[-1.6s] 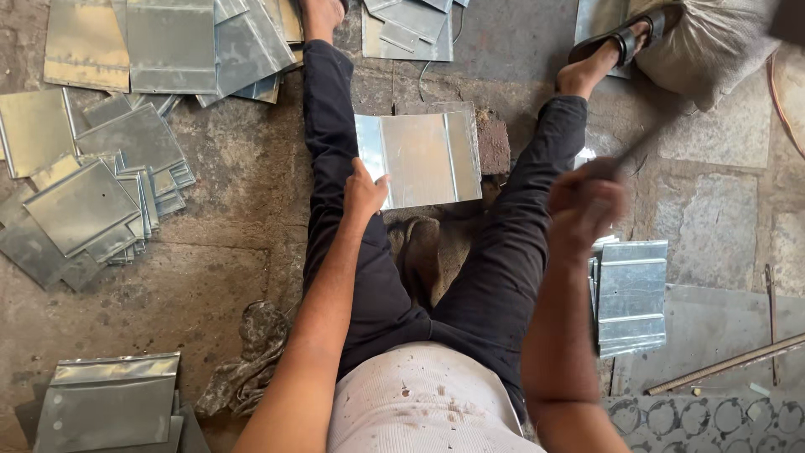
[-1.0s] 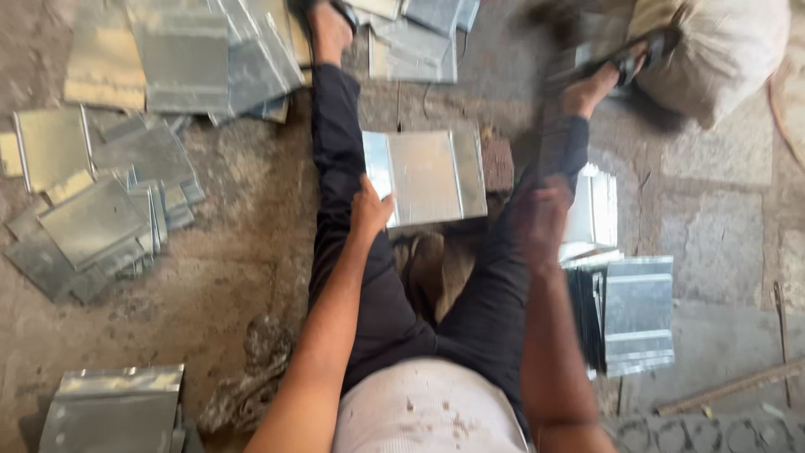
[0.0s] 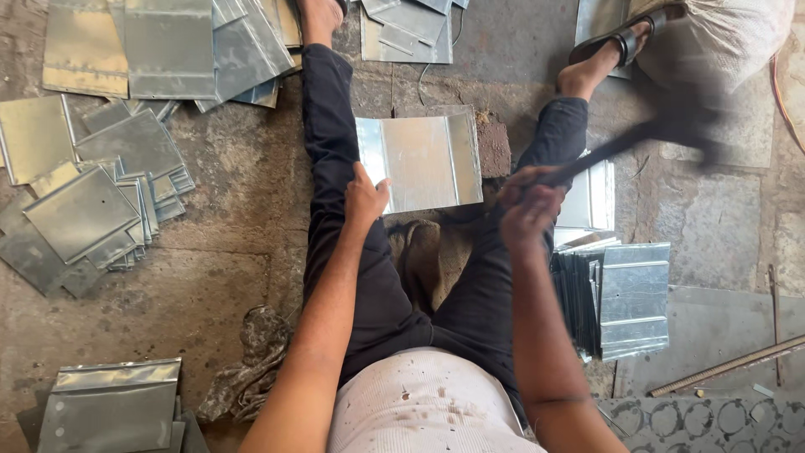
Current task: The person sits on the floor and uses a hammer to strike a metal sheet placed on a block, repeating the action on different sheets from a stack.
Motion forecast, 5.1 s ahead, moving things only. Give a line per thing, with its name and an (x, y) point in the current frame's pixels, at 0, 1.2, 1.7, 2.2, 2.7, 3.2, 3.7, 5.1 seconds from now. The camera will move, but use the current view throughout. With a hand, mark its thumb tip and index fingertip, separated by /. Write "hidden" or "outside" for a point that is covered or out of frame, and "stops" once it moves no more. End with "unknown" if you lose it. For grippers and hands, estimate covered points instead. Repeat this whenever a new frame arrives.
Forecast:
hammer: (623, 145) (610, 265) (613, 188) (529, 156) (490, 164) (645, 155) (513, 127) (520, 117)
metal sheet with bent edges: (419, 162) (399, 124) (401, 124) (397, 123) (401, 120) (401, 122) (401, 130) (405, 137)
left hand: (388, 181)/(364, 170) (376, 145)/(350, 134) (373, 150)/(351, 128) (367, 154)/(357, 125) (367, 152)/(358, 124) (368, 152)/(360, 125) (368, 157)/(360, 129) (368, 162)/(359, 131)
right hand: (536, 190)/(517, 186) (539, 253)/(526, 232) (551, 243)/(532, 236) (523, 227)/(513, 226) (492, 221)/(491, 220) (567, 210)/(542, 203) (518, 200)/(503, 207) (528, 193)/(507, 198)

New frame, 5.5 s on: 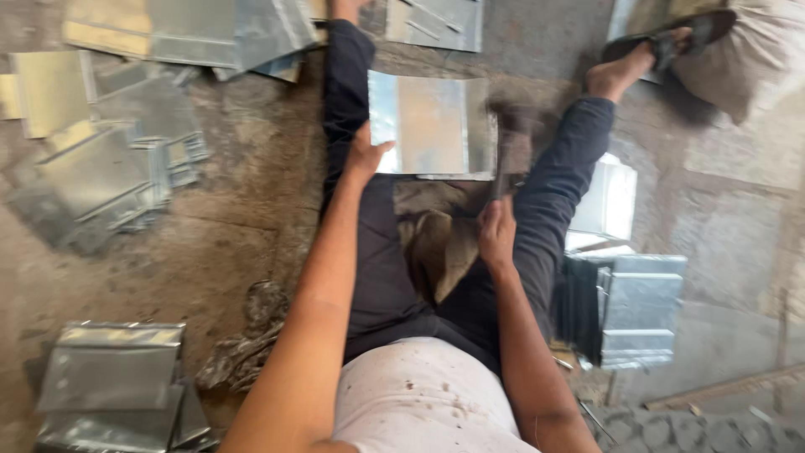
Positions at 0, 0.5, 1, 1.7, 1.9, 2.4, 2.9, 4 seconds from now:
hammer: (506, 151) (639, 140) (527, 111) (534, 122) (499, 135) (483, 176) (518, 181) (525, 140)
metal sheet with bent edges: (429, 125) (433, 132) (430, 141) (433, 150) (433, 149) (431, 150) (432, 139) (460, 120)
left hand: (393, 146)/(389, 126) (396, 148)/(382, 127) (395, 152)/(388, 130) (393, 157)/(392, 145) (393, 158)/(387, 141) (390, 154)/(381, 134) (389, 140)/(378, 131) (419, 128)/(410, 112)
right hand: (505, 203)/(496, 207) (576, 209)/(555, 191) (533, 180)/(515, 189) (519, 183)/(507, 188) (501, 180)/(498, 188) (487, 218)/(481, 224) (509, 223)/(498, 231) (508, 206)/(499, 207)

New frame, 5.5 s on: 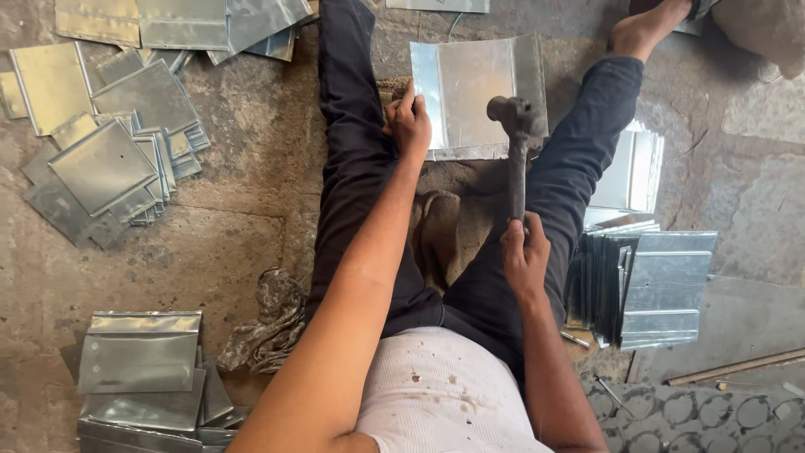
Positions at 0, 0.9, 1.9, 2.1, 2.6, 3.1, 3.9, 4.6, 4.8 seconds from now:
hammer: (518, 166) (548, 199) (541, 185) (545, 183) (540, 180) outside (786, 354) (797, 327) (523, 165)
metal sheet with bent edges: (478, 94) (433, 115) (447, 124) (452, 107) (457, 116) (461, 118) stops
left hand: (422, 101)/(412, 84) (399, 117)/(388, 114) (470, 136)/(450, 105) (468, 124)/(457, 92) (470, 113)/(464, 79) (474, 111)/(470, 78) (474, 113)/(475, 78) stops
right hand: (511, 217)/(507, 219) (525, 225)/(532, 231) (525, 214)/(531, 222) (529, 209)/(529, 220) (521, 201)/(522, 212) (764, 402)/(754, 341) (680, 311)/(663, 262) (666, 278)/(658, 235) (540, 202)/(535, 205)

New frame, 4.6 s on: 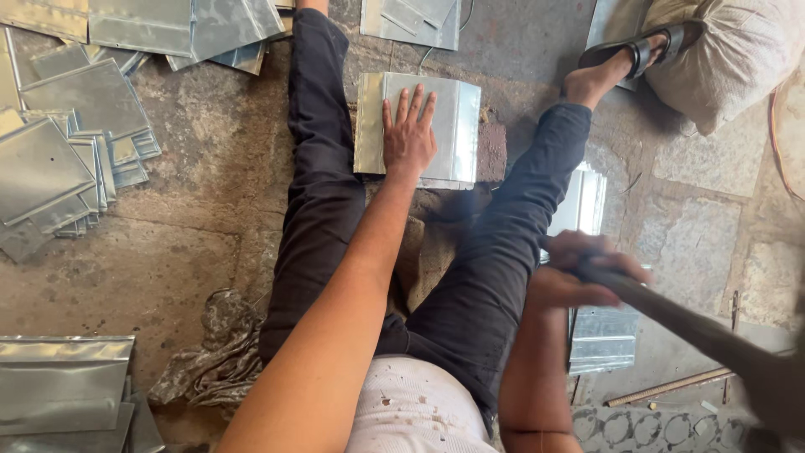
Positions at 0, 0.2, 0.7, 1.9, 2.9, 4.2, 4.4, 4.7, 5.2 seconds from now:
hammer: (698, 333) (470, 178) (706, 319) (723, 197) (485, 144) (481, 131) (522, 120) (499, 122) (487, 141)
metal sheet with bent edges: (416, 127) (416, 127) (419, 130) (417, 138) (418, 138) (419, 140) (420, 144) (421, 142) (419, 128)
left hand: (428, 126)/(432, 92) (427, 126)/(433, 92) (433, 133)/(435, 99) (428, 142)/(427, 107) (429, 142)/(428, 107) (422, 141)/(429, 109) (429, 144)/(431, 113) (433, 146)/(431, 111) (432, 130)/(427, 95)
right hand: (599, 290)/(591, 251) (485, 214)/(479, 216) (610, 283)/(588, 234) (647, 229)/(621, 217) (497, 184)/(490, 196) (492, 172)/(490, 184) (510, 174)/(499, 187) (509, 167)/(502, 184) (493, 184)/(484, 197)

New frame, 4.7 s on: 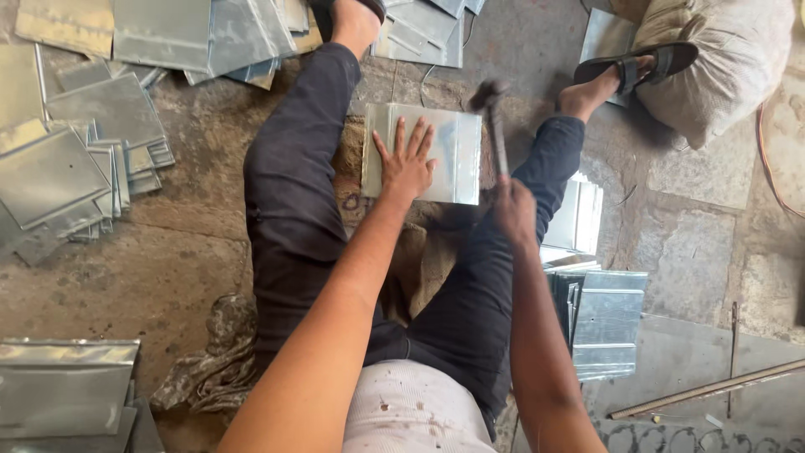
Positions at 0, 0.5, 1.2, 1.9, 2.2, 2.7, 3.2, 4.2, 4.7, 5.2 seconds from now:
hammer: (496, 132) (485, 149) (568, 137) (590, 180) (495, 195) (473, 200) (482, 195) (495, 174) stops
metal sheet with bent edges: (421, 154) (420, 140) (418, 119) (417, 123) (414, 130) (412, 135) (409, 141) (405, 128) (402, 133) (408, 113)
left hand: (433, 157)/(431, 124) (432, 142)/(426, 109) (431, 125)/(426, 93) (427, 122)/(423, 90) (424, 125)/(418, 93) (420, 139)/(417, 107) (394, 166)/(339, 133) (383, 151)/(336, 131) (380, 162)/(340, 150) (394, 160)/(358, 163)
right hand: (506, 174)/(500, 191) (491, 190)/(484, 203) (559, 215)/(533, 222) (548, 234)/(527, 231) (496, 236)/(489, 245) (474, 233)/(471, 247) (484, 231)/(472, 243) (492, 214)/(485, 225) (491, 206)/(485, 222) (491, 212)/(478, 228)

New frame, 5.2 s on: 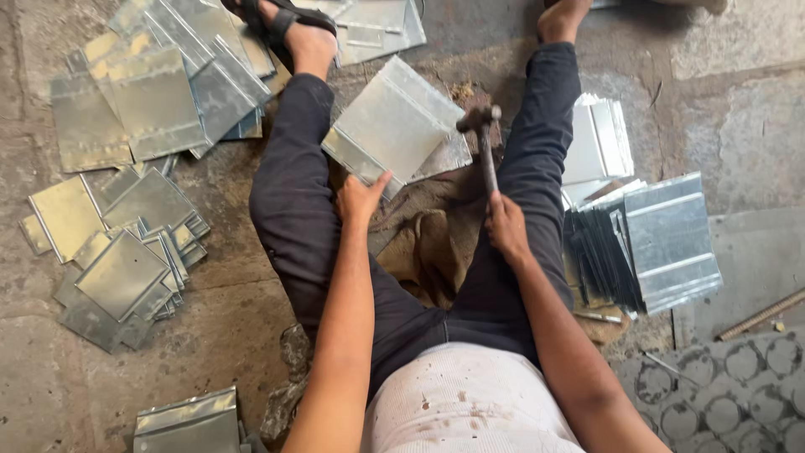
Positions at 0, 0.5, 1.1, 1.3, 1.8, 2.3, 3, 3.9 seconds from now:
hammer: (485, 156) (491, 167) (495, 170) (500, 165) (494, 167) (505, 171) (636, 222) (465, 176)
metal sheet with bent edges: (392, 127) (402, 135) (391, 131) (404, 132) (401, 133) stops
left hand: (391, 173)/(364, 186) (389, 155)/(348, 107) (365, 157)/(366, 164) (420, 177)/(412, 184) (376, 163)/(341, 151) (381, 164)/(347, 159) (380, 153)/(343, 147) (378, 157)/(346, 150)
right hand: (496, 194)/(489, 213) (492, 198)/(490, 218) (491, 198)/(492, 219) (493, 196)/(492, 216) (489, 197)/(491, 216) (500, 216)/(496, 231) (570, 257)/(533, 242) (484, 211)/(484, 229)

